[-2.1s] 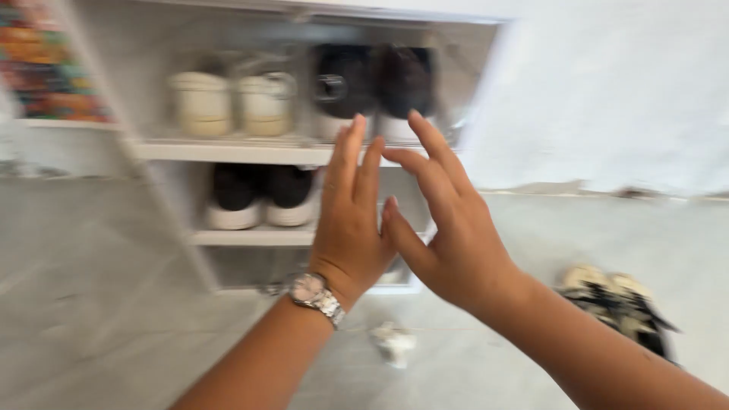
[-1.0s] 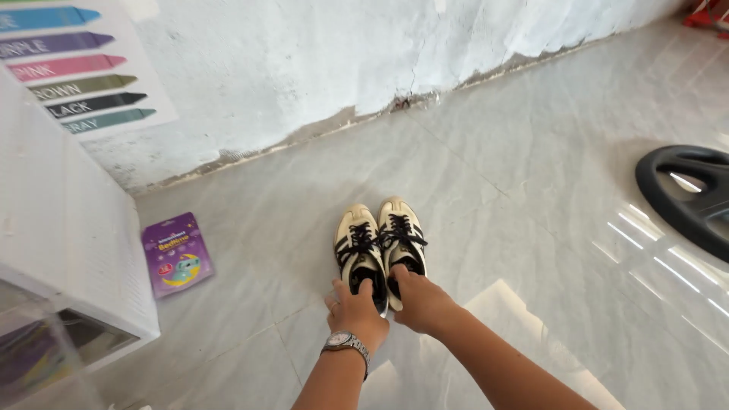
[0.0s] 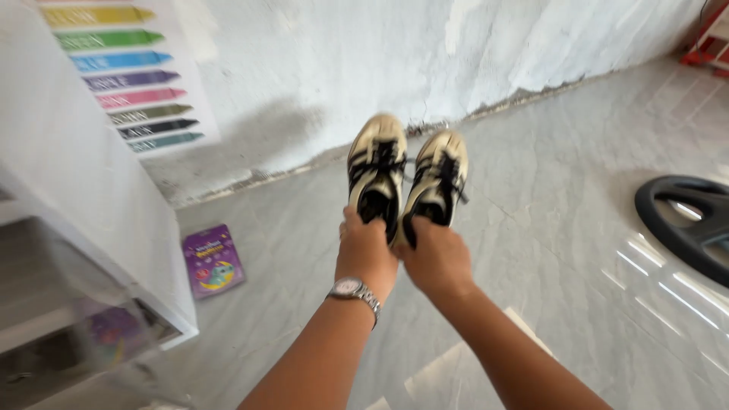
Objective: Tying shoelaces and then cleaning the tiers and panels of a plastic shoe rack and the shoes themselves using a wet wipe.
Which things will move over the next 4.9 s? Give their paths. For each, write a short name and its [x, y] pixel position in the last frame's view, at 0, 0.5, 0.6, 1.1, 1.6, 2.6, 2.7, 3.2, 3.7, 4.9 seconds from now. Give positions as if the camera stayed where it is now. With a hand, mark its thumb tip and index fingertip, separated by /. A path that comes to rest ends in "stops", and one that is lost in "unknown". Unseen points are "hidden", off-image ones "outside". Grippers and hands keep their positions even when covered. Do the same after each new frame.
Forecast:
cream sneaker with black stripes: [377, 177] outside outside hidden hidden outside outside outside outside outside
cream sneaker with black stripes: [435, 184] outside outside hidden hidden outside outside outside outside outside
left hand: [390, 251]/[385, 233] [210, 191]/[207, 178] [108, 210]/[105, 193] unknown
right hand: [398, 249]/[415, 241] [252, 179]/[296, 185] [159, 194]/[216, 198] unknown

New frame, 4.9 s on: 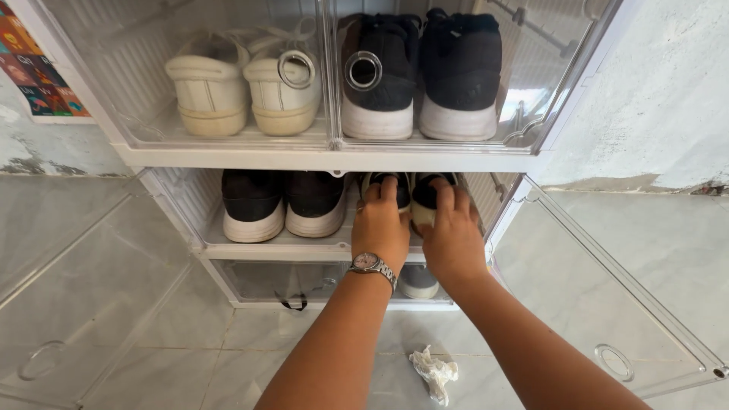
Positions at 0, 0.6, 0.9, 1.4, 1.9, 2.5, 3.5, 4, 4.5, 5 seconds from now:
cream sneaker with black stripes: [384, 187] [381, 195] [383, 216] stops
cream sneaker with black stripes: [433, 194] [432, 197] [434, 215] stops
clear plastic rack door: [91, 290] [91, 290] [91, 290] [130, 300] [203, 241] [247, 222] stops
clear plastic rack door: [604, 296] [604, 296] [604, 296] [604, 296] [604, 296] [604, 296] [452, 284] [432, 218] [418, 228] [418, 228]
crumpled white wet wipe: [434, 371] [434, 371] [434, 371] [434, 371] [434, 371] [434, 371] [434, 371] [434, 371] [434, 371] [367, 281]
left hand: [405, 216]/[392, 183] [414, 254]/[386, 201] [279, 224]/[244, 166] [48, 321]/[41, 301] [221, 246]/[235, 258] [348, 205]/[307, 200] [420, 281]/[434, 248] [331, 272]/[360, 213] [327, 328]/[335, 304] [354, 312]/[356, 301]
right hand: [422, 232]/[434, 188] [429, 275]/[444, 207] [384, 286]/[386, 203] outside/[85, 312] [220, 381]/[205, 277] [357, 284]/[346, 216] [445, 251]/[454, 226] [401, 282]/[382, 219] [405, 344]/[395, 318] [388, 295]/[370, 277]

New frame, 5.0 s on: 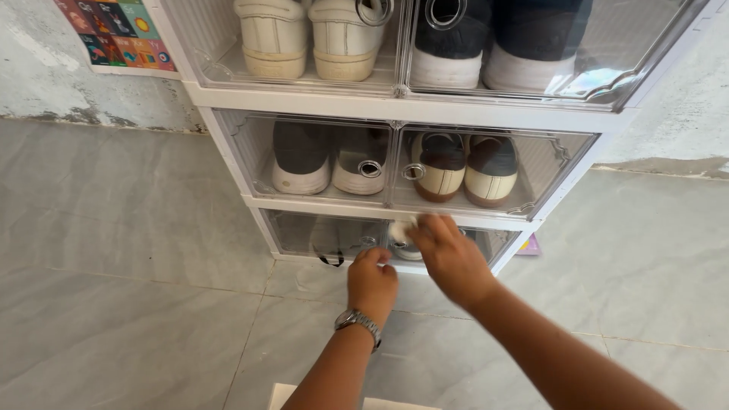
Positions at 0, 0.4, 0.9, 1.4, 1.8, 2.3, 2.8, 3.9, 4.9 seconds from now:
crumpled white wet wipe: [403, 233] [432, 253] [422, 248] [288, 221] [334, 245] [281, 249] outside hidden outside
left hand: [387, 265]/[389, 255] [360, 248]/[355, 223] [330, 253]/[329, 236] [281, 265]/[279, 246] [262, 271]/[261, 253] [277, 236]/[269, 216] [354, 50]/outside unknown
right hand: [426, 248]/[408, 229] [439, 270]/[424, 250] [432, 267]/[416, 249] [320, 242]/[299, 214] [348, 258]/[349, 250] [309, 247]/[298, 235] [499, 24]/outside outside outside

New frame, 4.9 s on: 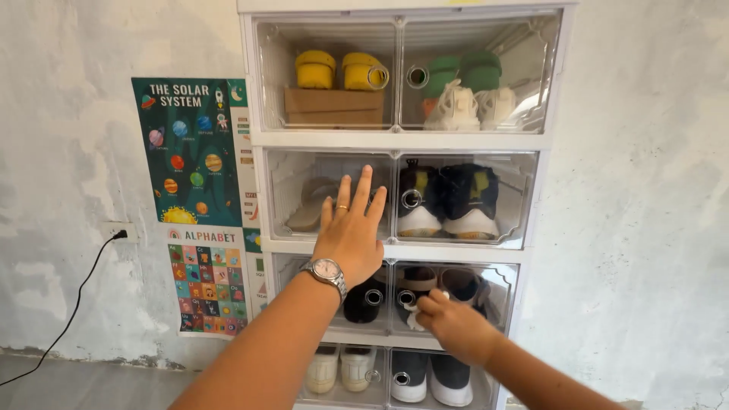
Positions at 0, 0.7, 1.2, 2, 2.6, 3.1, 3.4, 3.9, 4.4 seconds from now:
crumpled white wet wipe: [419, 312] [452, 178] [451, 217] [466, 109] [489, 114] [467, 177] [471, 155] [504, 118] [438, 109]
left hand: [375, 242]/[380, 189] [380, 186]/[369, 133] [389, 171]/[378, 123] [389, 188]/[378, 127] [389, 188]/[379, 124] [385, 190]/[380, 126] stops
right hand: [437, 330]/[420, 320] [468, 197]/[455, 186] [470, 236]/[457, 227] [484, 128]/[471, 121] [496, 132]/[486, 130] [480, 187]/[470, 187] [484, 152]/[479, 153] [516, 130]/[505, 126] [449, 119]/[438, 112]

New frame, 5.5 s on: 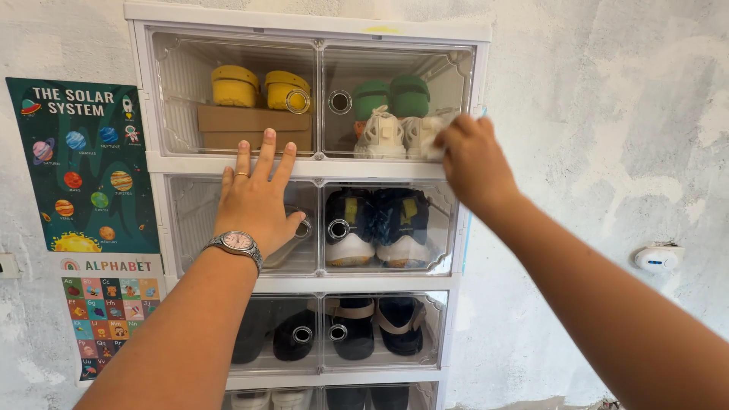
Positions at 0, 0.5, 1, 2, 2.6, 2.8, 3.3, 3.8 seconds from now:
crumpled white wet wipe: [437, 134] [380, 121] [360, 175] [343, 22] [321, 66] [328, 46] stops
left hand: [301, 217]/[292, 144] [304, 217]/[295, 145] [307, 220]/[299, 150] [291, 117]/[282, 67] [267, 62]/[252, 32] [264, 58]/[249, 26] [299, 22]/outside [307, 31]/[273, 0]
right hand: [450, 151]/[439, 148] [394, 132]/[379, 120] [376, 187]/[364, 181] [367, 90]/[355, 69] [337, 97]/[330, 91] [329, 96]/[332, 72] [356, 21]/outside outside

